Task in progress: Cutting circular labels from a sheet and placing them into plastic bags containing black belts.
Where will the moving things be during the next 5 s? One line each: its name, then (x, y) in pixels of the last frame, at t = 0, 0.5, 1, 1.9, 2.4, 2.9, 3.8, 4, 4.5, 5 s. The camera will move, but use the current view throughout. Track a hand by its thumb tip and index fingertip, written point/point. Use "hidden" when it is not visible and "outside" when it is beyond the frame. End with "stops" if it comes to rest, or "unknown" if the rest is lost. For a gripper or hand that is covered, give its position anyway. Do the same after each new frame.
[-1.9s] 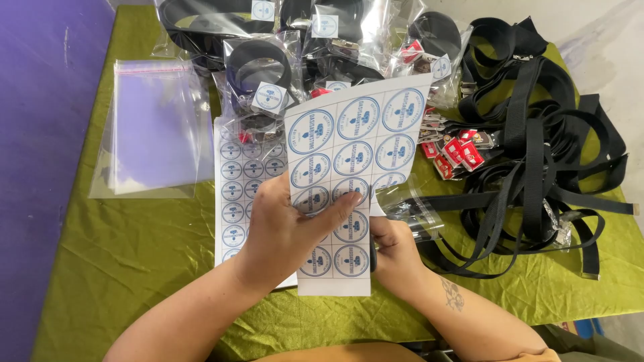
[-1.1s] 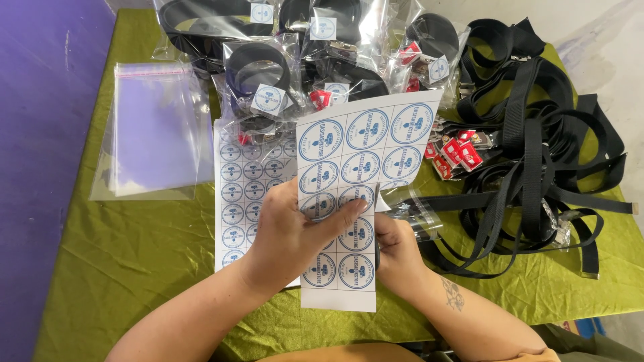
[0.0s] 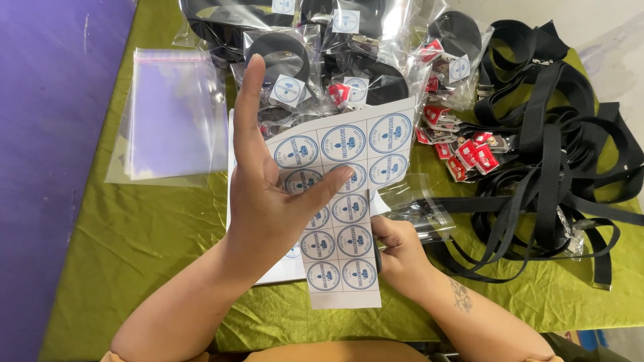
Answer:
cut sheet of round blue labels: (336, 201) (344, 196) (344, 196) (348, 208) (350, 213) (352, 216) (354, 221) (354, 220) (353, 229) (355, 235)
black-handled scissors: (376, 246) (381, 245) (380, 243) (382, 244) (383, 243) (385, 243) (387, 243) stops
left hand: (346, 169)/(253, 70) (353, 186)/(314, 189) (363, 187)/(324, 207) (367, 196)/(323, 210) (369, 197)/(345, 199) (370, 203)/(359, 195) (372, 204)/(360, 197) (373, 206)/(363, 197) (372, 199)/(333, 224) (374, 199)/(328, 222)
right hand: (350, 245)/(361, 245) (352, 244)/(351, 229) (352, 243)/(352, 229) (354, 240)/(351, 228) (354, 242)/(352, 231) (357, 239)/(355, 232) stops

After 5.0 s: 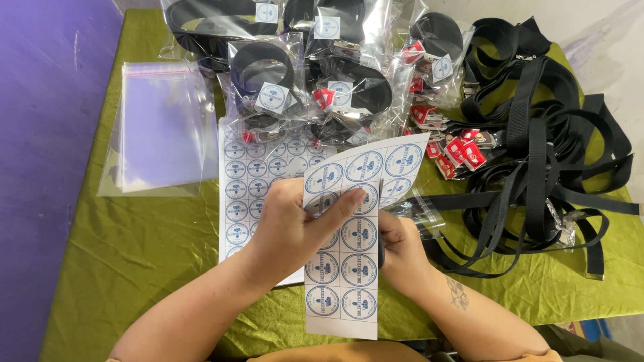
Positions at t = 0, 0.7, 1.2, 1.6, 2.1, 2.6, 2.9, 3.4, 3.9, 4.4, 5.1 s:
cut sheet of round blue labels: (342, 237) (345, 234) (338, 231) (316, 249) (322, 251) (324, 254) (321, 249) (323, 253) (294, 247) (295, 283) (295, 283)
black-handled scissors: (381, 244) (383, 246) (380, 248) (359, 251) (365, 252) (366, 252) (363, 250) (364, 250) (366, 231) (410, 196) (437, 179)
narrow strip of round labels: hidden hidden hidden hidden hidden hidden hidden hidden (329, 189) (329, 189) (329, 136)
left hand: (359, 200)/(315, 226) (364, 205)/(319, 230) (343, 191)/(334, 135) (331, 186)/(325, 187) (335, 189)/(328, 194) (338, 192)/(333, 201) (342, 196)/(332, 208) (346, 201)/(337, 212) (316, 195)/(315, 198) (310, 167)/(302, 166) (323, 149)/(321, 154)
right hand: (353, 238)/(348, 232) (353, 235)/(351, 234) (356, 236)/(350, 237) (337, 250)/(338, 249) (338, 252)/(334, 239) (340, 250)/(336, 240) (343, 253)/(342, 249) (346, 254)/(345, 250) (348, 247)/(349, 246) (385, 207)/(379, 209) (392, 182)/(412, 174)

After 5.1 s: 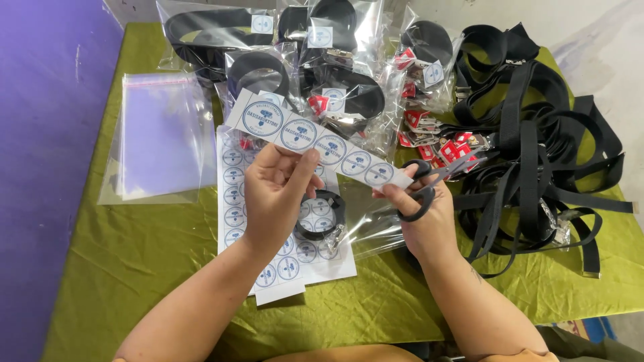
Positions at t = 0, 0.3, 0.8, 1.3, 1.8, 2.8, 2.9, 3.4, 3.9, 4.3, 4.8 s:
black-handled scissors: (428, 183) (421, 185) (357, 236) (370, 229) (374, 228) (373, 226) stops
narrow strip of round labels: (316, 143) (325, 178) (274, 171) (283, 189) (290, 190) (290, 189) (290, 189) (288, 190) (288, 191) (291, 194) (293, 197)
left hand: (315, 155)/(313, 160) (349, 189)/(351, 196) (318, 181)/(320, 175) (328, 191)/(325, 183) (330, 193)/(322, 182) (331, 195)/(325, 188) (330, 195)/(324, 188) (333, 192)/(327, 187) (338, 192)/(331, 186) (335, 199)/(327, 193) (340, 200)/(332, 197)
right hand: (384, 187)/(404, 178) (378, 202)/(395, 185) (338, 275)/(324, 229) (360, 265)/(335, 228) (360, 264)/(338, 231) (357, 262)/(344, 239) (355, 261)/(345, 242) (349, 251)/(350, 245) (348, 245)/(349, 245) stops

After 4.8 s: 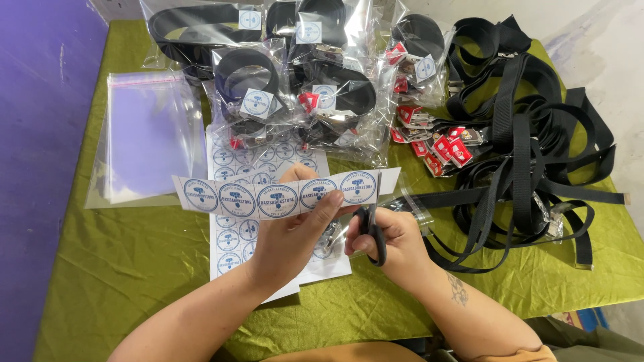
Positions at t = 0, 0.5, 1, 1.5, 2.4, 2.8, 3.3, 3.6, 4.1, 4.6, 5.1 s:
black-handled scissors: (372, 221) (375, 221) (378, 215) (346, 243) (354, 237) (355, 237) (354, 236) (354, 234) stops
narrow strip of round labels: (285, 198) (286, 202) (286, 193) (269, 193) (292, 200) (292, 201) (292, 202) (291, 202) (289, 202) (292, 204) (293, 206)
left hand: (335, 199)/(327, 196) (341, 196)/(332, 200) (326, 186)/(326, 184) (310, 182)/(307, 195) (334, 197)/(327, 204) (334, 198)/(327, 201) (333, 199)/(323, 206) (333, 198)/(321, 206) (332, 198)/(318, 205) (336, 201)/(320, 213) (339, 203)/(321, 216)
right hand: (347, 244)/(346, 242) (351, 242)/(350, 241) (351, 231)/(352, 232) (338, 280)/(327, 254) (340, 263)/(331, 248) (347, 265)/(332, 251) (346, 264)/(335, 253) (342, 262)/(336, 252) (336, 254)/(338, 254) (343, 257)/(339, 251) (342, 255)/(339, 249)

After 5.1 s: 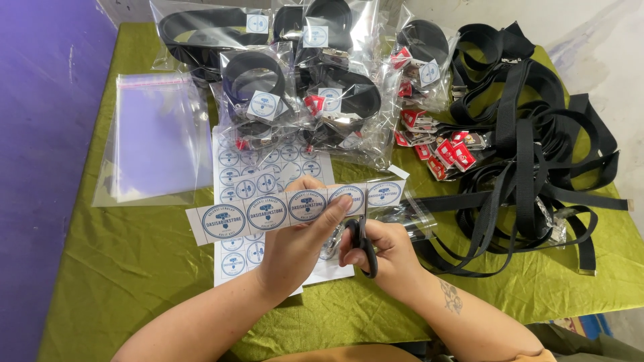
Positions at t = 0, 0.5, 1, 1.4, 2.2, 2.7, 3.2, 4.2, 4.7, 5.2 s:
black-handled scissors: (363, 233) (366, 232) (367, 232) (352, 235) (355, 221) (284, 233) (207, 212) (180, 204) (230, 219) (245, 223)
narrow strip of round labels: (300, 205) (302, 208) (303, 208) (288, 187) (250, 204) (230, 213) (230, 213) (233, 232) (262, 205) (262, 205)
single square-cut blue label: hidden hidden (388, 198) (367, 183) (338, 225) (338, 226) (338, 227) (342, 228) (337, 227) (359, 210)
left hand: (345, 204)/(327, 216) (349, 205)/(330, 215) (350, 205)/(334, 214) (335, 186)/(322, 182) (275, 228)/(258, 209) (309, 252)/(299, 210) (224, 206)/(211, 214) (175, 196)/(195, 197) (252, 230)/(229, 210) (270, 233)/(254, 200)
right hand: (347, 255)/(343, 250) (352, 255)/(345, 249) (348, 249)/(346, 249) (333, 247)/(337, 259) (366, 237)/(368, 218) (294, 247)/(299, 226) (325, 228)/(320, 221) (252, 222)/(251, 209) (337, 215)/(338, 208) (367, 209)/(367, 204)

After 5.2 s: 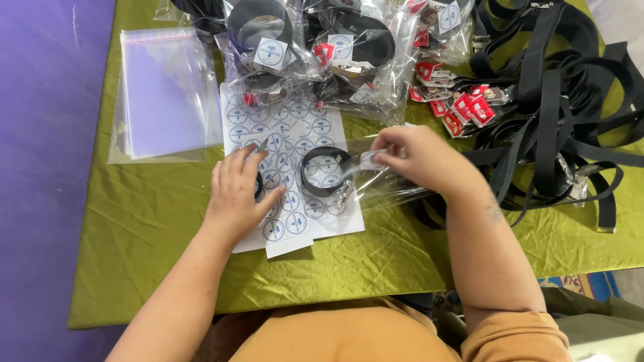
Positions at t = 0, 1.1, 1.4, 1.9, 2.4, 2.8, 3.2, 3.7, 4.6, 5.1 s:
black-handled scissors: (256, 173) (242, 172) stops
single square-cut blue label: (370, 159) (416, 167) (406, 175) (389, 198) (375, 205) (374, 207) (372, 210) (368, 213) (354, 158) (367, 135)
clear bag with coiled black belt: (354, 173) (372, 183) (367, 177) (362, 174) (361, 184) (361, 187) (360, 189) (359, 191) (354, 138) (363, 103)
left hand: (281, 187)/(264, 155) (341, 158)/(333, 153) (340, 154)/(341, 150) (342, 149)/(343, 145) (350, 162)/(352, 152) (350, 163)/(354, 166) (351, 166)/(353, 167) (351, 162)/(354, 165) (314, 111)/(325, 106) (324, 111)/(326, 92)
right hand: (379, 162)/(378, 157) (421, 162)/(411, 165) (410, 169)/(404, 171) (394, 196)/(388, 197) (380, 200)/(378, 200) (378, 203)/(376, 201) (378, 205)/(376, 205) (370, 207)/(368, 202) (514, 120)/(479, 91) (396, 128)/(390, 118)

